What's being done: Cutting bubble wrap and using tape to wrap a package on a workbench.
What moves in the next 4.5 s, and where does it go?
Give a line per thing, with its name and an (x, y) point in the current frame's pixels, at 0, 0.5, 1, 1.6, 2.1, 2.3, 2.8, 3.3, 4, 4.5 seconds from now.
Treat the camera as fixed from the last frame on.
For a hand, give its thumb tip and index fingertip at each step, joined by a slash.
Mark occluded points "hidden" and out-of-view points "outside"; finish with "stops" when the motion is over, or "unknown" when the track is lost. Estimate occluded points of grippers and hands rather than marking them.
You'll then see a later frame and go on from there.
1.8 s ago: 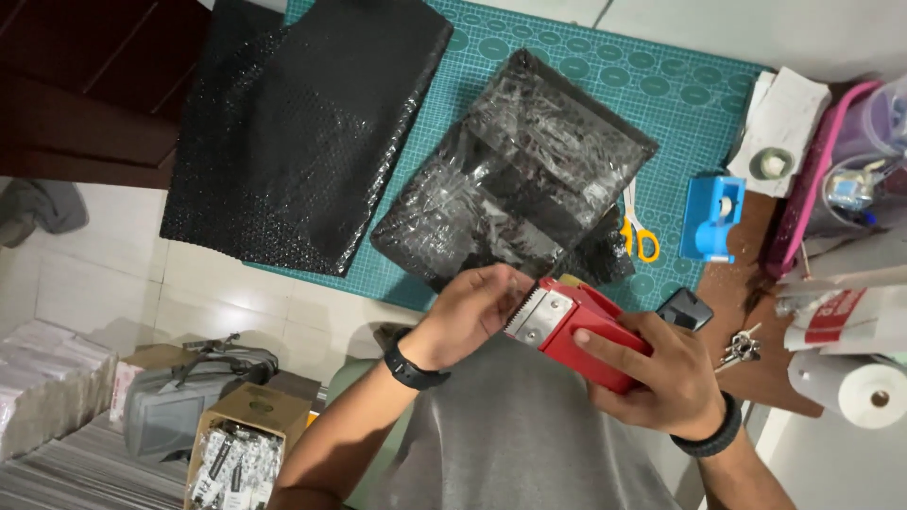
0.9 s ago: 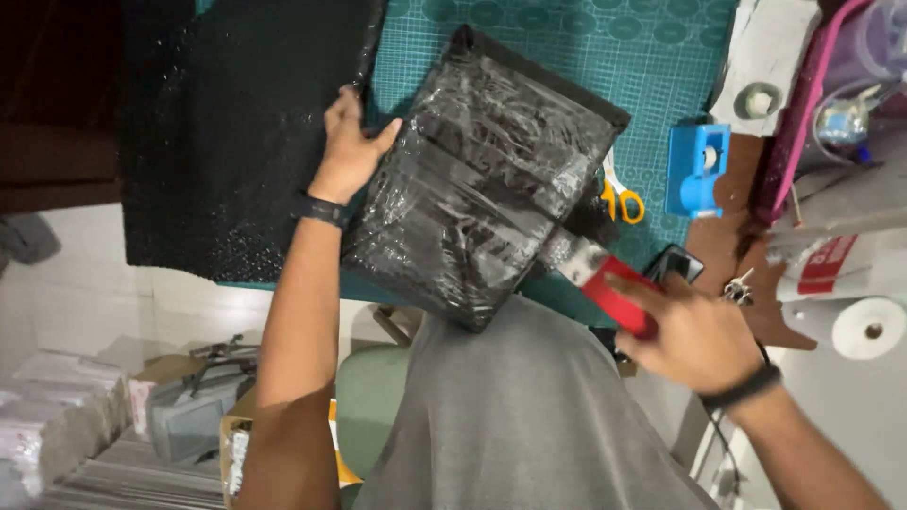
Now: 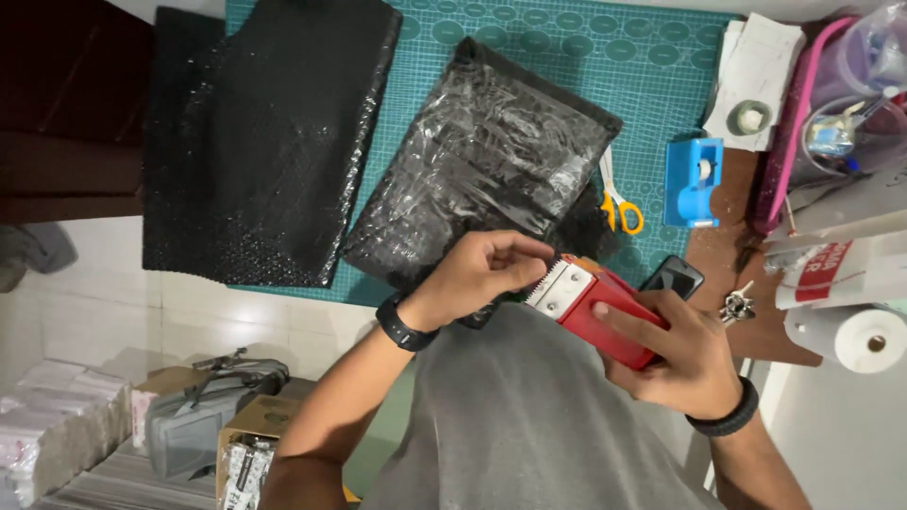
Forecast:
package in black bubble wrap: (485, 178) (485, 178) (485, 178) (508, 180) (506, 179) (514, 198) (538, 211) (535, 207) (526, 216) (515, 208)
red packing tape dispenser: (598, 312) (575, 301) (646, 281) (637, 288) (672, 315) (718, 328) (763, 323) (765, 306) (758, 315) (758, 315)
black smartphone: (672, 280) (672, 280) (672, 280) (672, 280) (672, 280) (672, 280) (672, 280) (672, 280) (670, 293) (655, 296)
left hand: (543, 268)/(549, 248) (484, 230)/(521, 255) (386, 92)/(389, 108) (474, 124)/(433, 62) (568, 215)/(605, 164) (565, 221)/(607, 163) (584, 220)/(607, 165) (576, 211)/(602, 161) (529, 304)/(526, 253) (514, 303)/(507, 264)
right hand: (608, 346)/(601, 315) (588, 338)/(577, 307) (652, 333)/(652, 271) (612, 283)/(599, 273) (667, 333)/(691, 294) (724, 345)/(747, 312) (729, 330)/(758, 311) (724, 295)/(755, 292) (627, 293)/(677, 310) (647, 315)/(667, 315)

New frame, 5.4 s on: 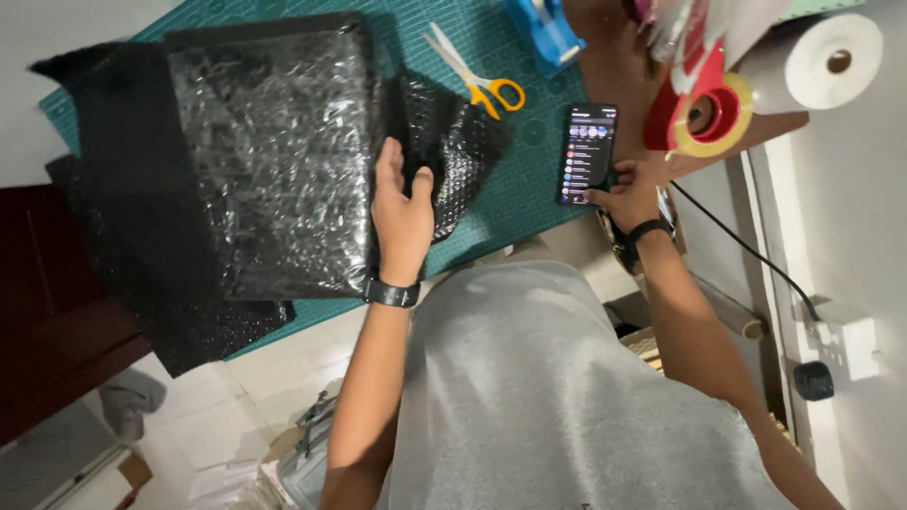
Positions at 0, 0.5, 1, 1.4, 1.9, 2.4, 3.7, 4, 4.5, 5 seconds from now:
left hand: (429, 172)/(389, 141) (443, 169)/(419, 138) (266, 224)/(226, 198) (263, 228)/(219, 207) stops
right hand: (588, 190)/(621, 168) (592, 189)/(621, 171) (598, 186)/(619, 172) (592, 186)/(616, 172) (598, 183)/(617, 172) (597, 178)/(617, 172) (613, 156)/(619, 136) (608, 150)/(613, 116) (604, 146)/(607, 114) (604, 153)/(619, 124)

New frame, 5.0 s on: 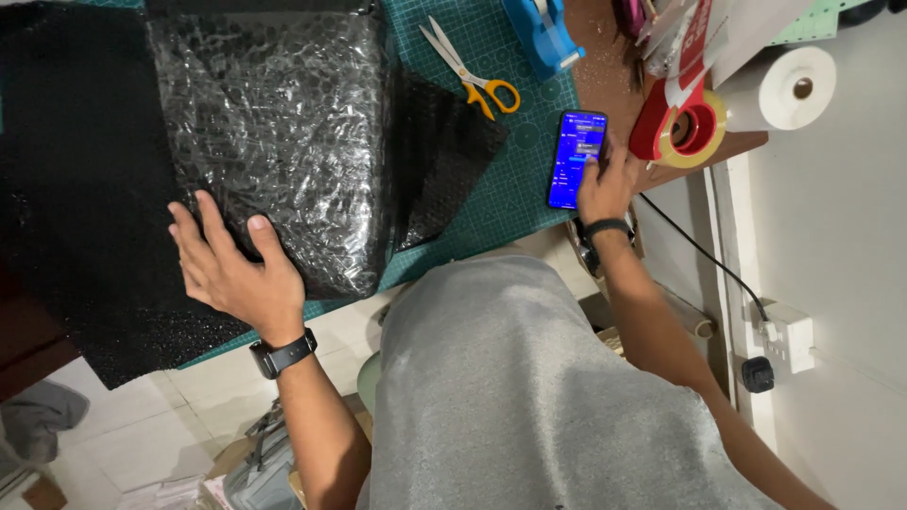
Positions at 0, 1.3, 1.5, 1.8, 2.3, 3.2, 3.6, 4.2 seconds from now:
package in black bubble wrap: (272, 144) (253, 126) (245, 126) (210, 113) (281, 216) (228, 168) (222, 108) (325, 143)
yellow-handled scissors: (473, 79) (500, 49) (508, 83) stops
left hand: (251, 220)/(200, 195) (163, 240)/(145, 210) (154, 238)/(133, 210) (143, 235)/(131, 207) (119, 257)/(119, 217) (32, 180)/(29, 127) (41, 77)/(34, 46) (177, 171)/(184, 149)
right hand: (594, 161)/(609, 134) (483, 64)/(481, 43) outside outside (475, 134)/(440, 137) (359, 41)/outside outside (438, 55)/(438, 32)

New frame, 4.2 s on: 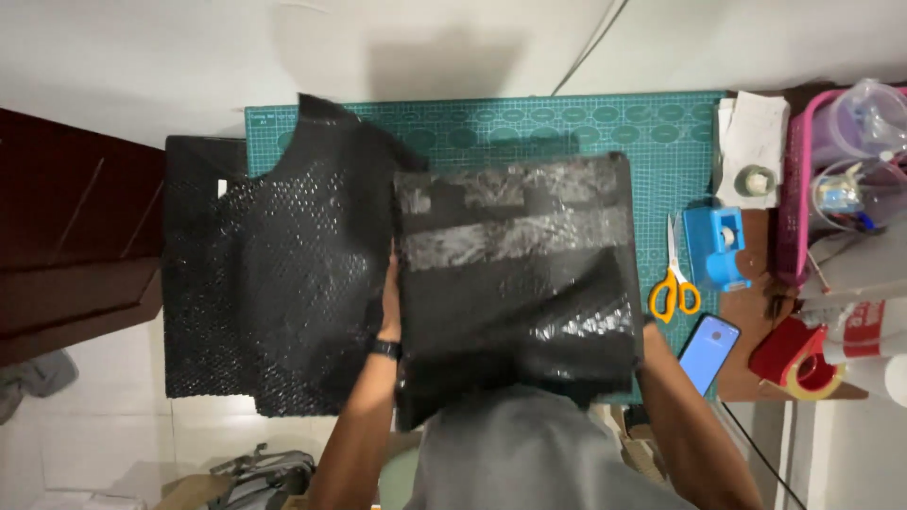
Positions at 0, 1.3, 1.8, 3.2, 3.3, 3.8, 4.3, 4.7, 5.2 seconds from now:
package in black bubble wrap: (516, 276) (522, 254) (588, 321) (602, 347) (599, 338) (599, 346) stops
yellow-handled scissors: (673, 276) (673, 276) (683, 244) (729, 341) (729, 341) (729, 341) (729, 341) hidden hidden
black smartphone: (706, 356) (706, 356) (706, 356) (706, 356) (706, 356) (706, 356) (706, 356) (740, 383) (734, 403)
left hand: (381, 252)/(383, 232) (401, 292)/(423, 268) (440, 361)/(455, 338) (421, 351)/(419, 300) (417, 328)/(424, 273) (435, 450)/(435, 392) outside/(577, 481) (548, 509)/(533, 498) (609, 388)/(593, 327)
right hand: (625, 241)/(626, 222) (694, 239)/(668, 221) (725, 239)/(705, 221) (737, 322)/(699, 321) (717, 349)/(686, 333) (696, 431)/(712, 407) (697, 434)/(718, 408) (735, 408)/(761, 389) (785, 314)/(847, 268)

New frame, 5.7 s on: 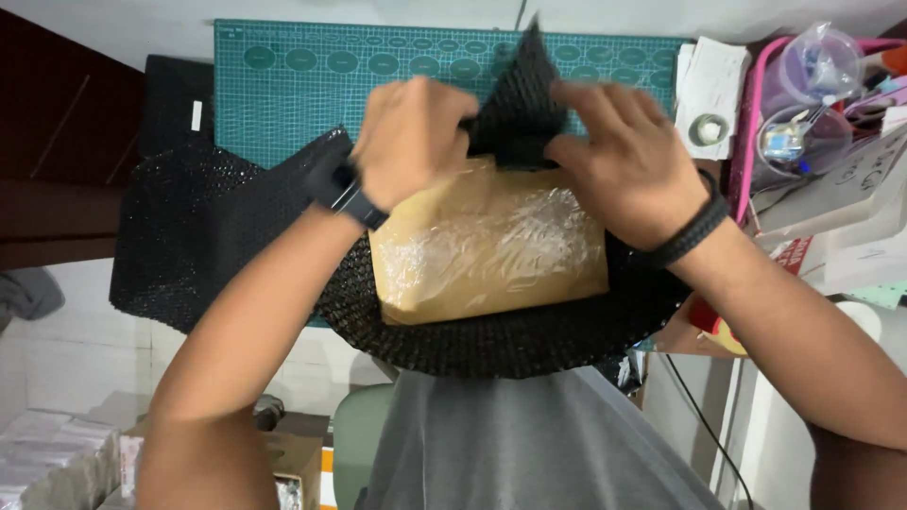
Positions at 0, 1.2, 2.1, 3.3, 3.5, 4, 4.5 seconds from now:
package in black bubble wrap: (493, 241) (502, 236) (492, 247) (473, 233) stops
left hand: (433, 118)/(447, 151) (508, 247)/(522, 231) (511, 264)/(544, 231) (537, 234)/(540, 212) (533, 229)/(534, 215) (526, 231)/(524, 228) (525, 218)/(512, 224)
right hand: (569, 144)/(566, 155) (540, 248)/(538, 251) (614, 323)/(600, 304) (573, 223)/(580, 216) (572, 221)/(576, 215) (576, 217)/(579, 210) (568, 213)/(570, 201)

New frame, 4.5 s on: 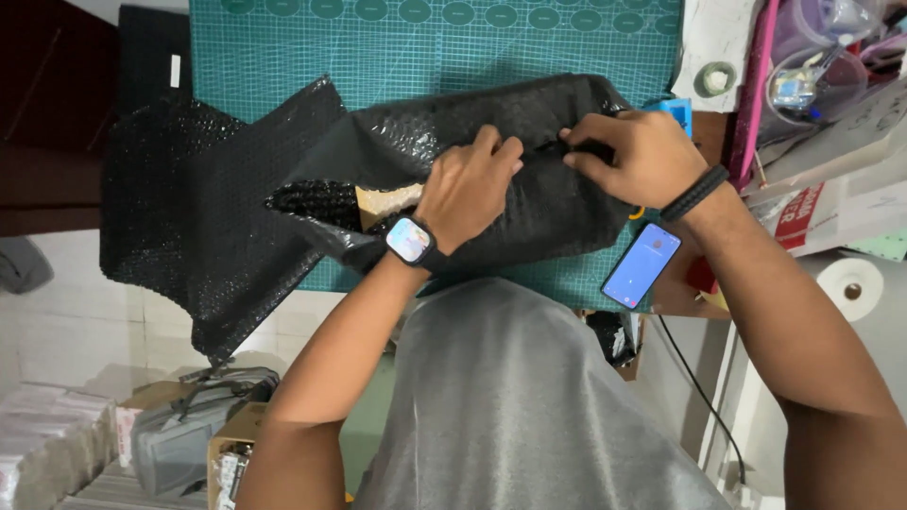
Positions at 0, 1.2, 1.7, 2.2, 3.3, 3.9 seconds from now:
package in black bubble wrap: (461, 177) (463, 175) (479, 181) (499, 179) (508, 168) (495, 174)
red packing tape dispenser: (713, 295) (713, 295) (713, 295) (713, 295) (779, 274) (730, 288)
left hand: (517, 158)/(504, 167) (549, 209)/(556, 167) (534, 207)/(554, 170) (543, 208)/(562, 171) (541, 205)/(563, 168) (536, 202)/(556, 164)
right hand: (564, 156)/(566, 143) (569, 150)/(575, 131) (654, 156)/(659, 126) unknown

